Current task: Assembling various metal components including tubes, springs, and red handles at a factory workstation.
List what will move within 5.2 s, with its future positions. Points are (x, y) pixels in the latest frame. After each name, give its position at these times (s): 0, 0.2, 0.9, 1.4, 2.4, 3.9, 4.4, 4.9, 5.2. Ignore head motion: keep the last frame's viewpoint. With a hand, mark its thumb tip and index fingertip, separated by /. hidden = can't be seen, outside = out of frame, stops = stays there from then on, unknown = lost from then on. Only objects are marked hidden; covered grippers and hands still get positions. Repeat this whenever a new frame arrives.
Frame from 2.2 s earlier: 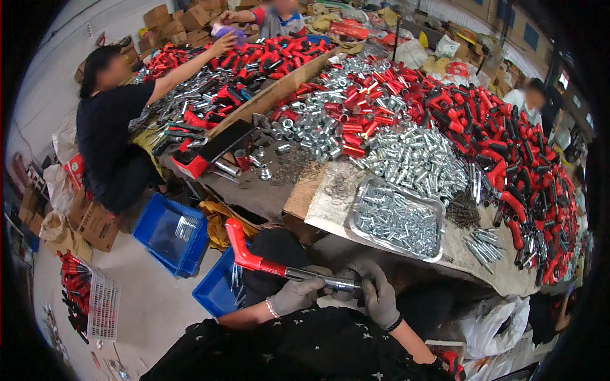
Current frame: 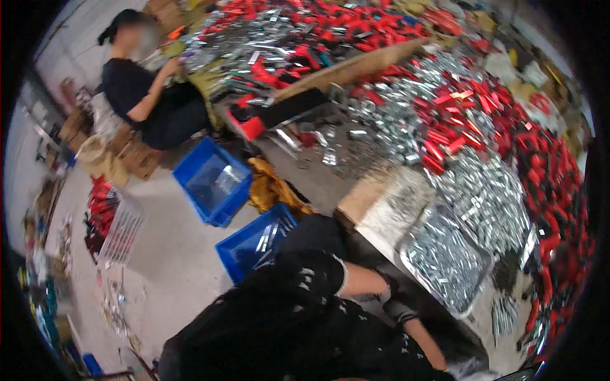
assembled red-handled tool with chrome barrel: hidden hidden (404, 330) outside hidden hidden hidden hidden hidden
slim steel rod: hidden hidden hidden hidden hidden (468, 257) (394, 237) (390, 281) (387, 301)
short steel sleeve: hidden hidden hidden hidden hidden (418, 168) (399, 226) (377, 273) (365, 295)
left hand: (398, 276)/(394, 265) (388, 265)/(383, 254) (368, 305)/(378, 300) (390, 357)/(419, 350) (358, 315)/(375, 302) (409, 150)/(422, 152) (379, 176)/(395, 183) (391, 290)/(405, 271) (368, 309)/(378, 291)
right hand: (381, 295)/(384, 287) (382, 298)/(384, 293) (400, 355)/(407, 350) outside (496, 322)/(504, 323) (495, 308)/(490, 285) (391, 266)/(409, 238) (405, 295)/(419, 278) (391, 305)/(396, 300)

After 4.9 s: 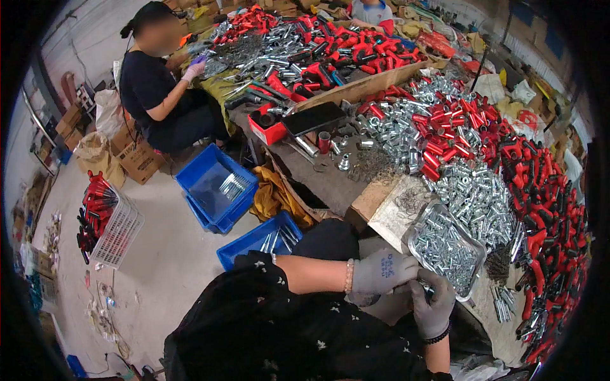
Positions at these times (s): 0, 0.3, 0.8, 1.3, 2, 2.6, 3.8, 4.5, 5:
slim steel rod: (404, 273) (400, 294) (388, 298) (379, 295) (369, 287) (333, 263) (344, 268) (365, 274) (370, 265)
short steel sleeve: (392, 267) (380, 289) hidden hidden hidden (350, 257) (353, 269) (378, 277) (386, 261)
left hand: (403, 284)/(416, 266) (383, 300)/(391, 286) (378, 301)/(378, 291) (374, 299)/(369, 291) (352, 289)/(353, 281) (324, 269)/(326, 259) (343, 264)/(344, 259) (355, 273)/(355, 267) (359, 266)/(357, 261)
right hand: (418, 284)/(430, 269) (404, 297)/(407, 294) (392, 307)/(393, 298) (386, 301)/(387, 293) (386, 293)/(382, 287) (439, 198)/(442, 190) (365, 276)/(360, 261) (502, 247)/(504, 247) (522, 244)/(525, 238)

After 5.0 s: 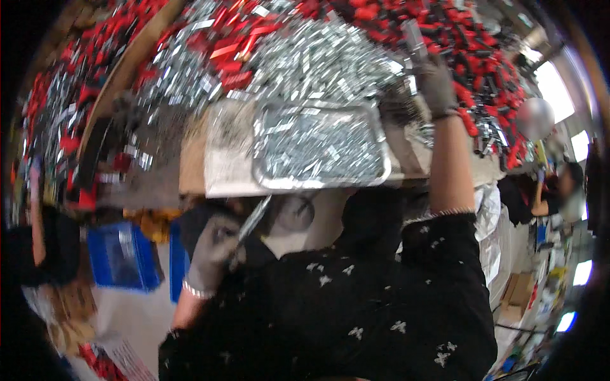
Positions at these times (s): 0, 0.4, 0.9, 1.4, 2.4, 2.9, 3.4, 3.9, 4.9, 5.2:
slim steel rod: (250, 224) (253, 241) (245, 261) (254, 261) (237, 258) (248, 261) (248, 275) hidden hidden hidden
short steel sleeve: (262, 205) (273, 223) (272, 240) hidden hidden hidden hidden hidden hidden hidden
chrome barrel tube: (415, 40) (321, 202) (318, 213) (281, 231) (257, 214) (266, 228) (285, 235) (243, 217) (298, 225) (310, 233)
red metal sleeve: hidden hidden hidden hidden hidden hidden hidden hidden (323, 208) (331, 225)
left hand: (237, 238)/(236, 229) (239, 242)/(240, 242) (247, 239)/(258, 249) (259, 230)/(285, 230) (235, 225)/(254, 228) (251, 230)/(273, 225) (271, 254)/(286, 241) (247, 236)/(240, 216) (295, 240)/(291, 222) (301, 247)/(300, 228)
right hand: (416, 69)/(415, 61) (341, 193)/(334, 184) (340, 201)/(331, 195) (282, 232)/(281, 213) (288, 199)/(282, 191) (283, 222)/(280, 212) (289, 243)/(282, 222) (246, 231)/(243, 211) (323, 203)/(328, 196) (337, 232)/(340, 215)

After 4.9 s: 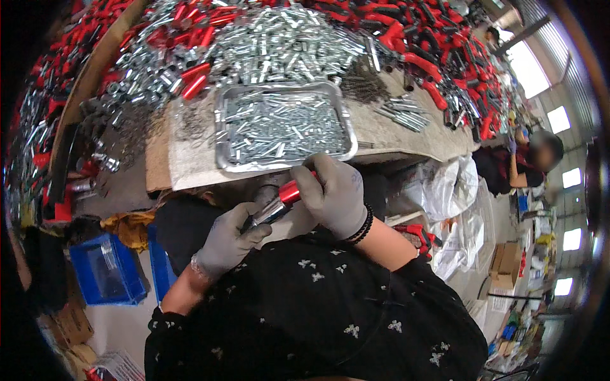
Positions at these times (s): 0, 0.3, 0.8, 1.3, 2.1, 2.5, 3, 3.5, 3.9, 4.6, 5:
chrome barrel tube: (268, 212) (282, 219) hidden hidden hidden hidden hidden hidden hidden hidden hidden
red metal sleeve: (291, 191) (302, 209) (275, 194) (285, 233) (176, 235) (168, 231) (185, 198) (209, 197) (206, 210) (257, 278) (253, 254)
dark coil spring: hidden hidden hidden (309, 225) (188, 207) (170, 206) (184, 176) (199, 177) (211, 178) hidden hidden
red and black pistol-grip handle: hidden hidden hidden hidden hidden hidden (444, 66) (424, 54) (414, 49) (292, 236) (318, 245)
left hand: (268, 229)/(262, 211) (275, 235)/(272, 216) (284, 209)/(274, 190) (288, 253)/(286, 215) (193, 247)/(179, 219) (177, 239)/(165, 226) (187, 213)/(190, 198) (218, 197)/(216, 188) (219, 223)/(207, 206) (253, 287)/(259, 270) (258, 267)/(243, 243)
right hand: (290, 186)/(294, 178) (309, 215)/(309, 196) (370, 140)/(373, 127) (317, 227)/(311, 216) (156, 98)/(165, 78) (173, 49)/(179, 25) (305, 52)/(310, 30) (414, 65)/(424, 53) (416, 56)/(418, 50) (305, 250)/(283, 251) (302, 244)/(291, 228)

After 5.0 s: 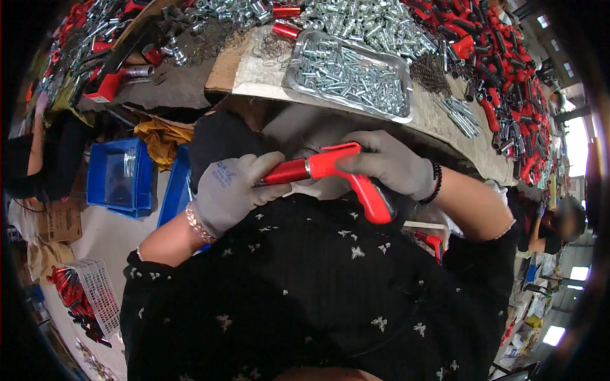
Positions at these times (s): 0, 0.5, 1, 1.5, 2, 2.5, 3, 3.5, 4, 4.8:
chrome barrel tube: hidden hidden (236, 197) (223, 179) (211, 163) (201, 148) (197, 140) (225, 129) (238, 145) (251, 175)
red metal sleeve: (286, 172) (293, 175) (265, 168) (271, 180) (231, 160) (157, 165) (155, 160) (176, 144) (176, 154) (194, 183)
red and black pistol-grip handle: (357, 174) (349, 143) (297, 104) (314, 165) (274, 139) (114, 176) (115, 166) (134, 143) (132, 156) (163, 193)
ribbed steel nozzle cap: hidden hidden hidden hidden hidden hidden hidden hidden (273, 131) (289, 170)
narrow steel nozzle insert: hidden hidden hidden hidden hidden hidden hidden hidden (284, 129) (307, 167)
left hand: (283, 191)/(279, 162) (289, 193)/(284, 166) (259, 174)/(277, 180) (260, 202)/(278, 171) (231, 175)/(231, 144) (167, 148)/(196, 140) (166, 141)/(191, 132) (187, 125)/(215, 120) (194, 137)/(224, 128) (215, 169)/(243, 163)
right hand: (341, 170)/(332, 159) (352, 167)/(365, 118) (333, 176)/(311, 158) (309, 175)/(304, 163) (264, 151)/(272, 142) (259, 13)/(259, 5) outside (321, 18)/(322, 15) (289, 133)/(289, 126) (298, 191)/(296, 150)

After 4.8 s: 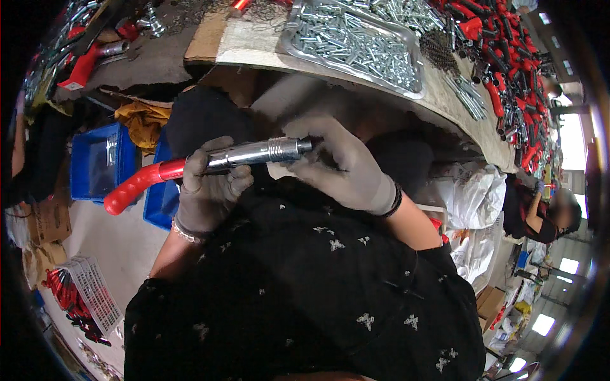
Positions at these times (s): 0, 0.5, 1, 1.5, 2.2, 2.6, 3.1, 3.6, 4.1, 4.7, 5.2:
chrome barrel tube: (238, 156) (250, 161) (254, 163) (289, 148) (317, 137) (312, 135) (308, 126) hidden hidden (450, 279) hidden
red metal sleeve: (173, 170) (181, 170) (186, 168) (285, 139) (336, 133) (331, 131) (321, 124) hidden hidden (460, 300) hidden
red and black pistol-grip handle: (132, 189) (130, 190) (133, 184) (330, 125) (364, 133) (355, 128) (341, 123) hidden hidden (474, 330) hidden
ribbed steel nozzle cap: (284, 150) (295, 157) (297, 160) (301, 148) (304, 139) (297, 137) hidden hidden hidden (444, 263) hidden
narrow steel nozzle insert: (306, 146) (315, 155) (317, 160) hidden hidden hidden hidden hidden hidden hidden hidden
left hand: (196, 151)/(229, 142) (212, 157)/(239, 145) (217, 155)/(246, 146) (299, 150)/(296, 133) (292, 113)/(274, 115) (294, 114)/(276, 116) (297, 119)/(284, 113) (329, 131)/(338, 111) (304, 144)/(307, 130) (382, 215)/(411, 187) (315, 169)/(328, 139)
right hand: (296, 176)/(293, 125) (311, 165)/(308, 136) (312, 160)/(322, 116) (370, 139)/(356, 133) (359, 135)/(361, 135) (349, 132)/(350, 122) (342, 138)/(340, 125) (304, 146)/(303, 131) (304, 148)/(305, 138) (460, 334)/(476, 315) (394, 302)/(399, 297)

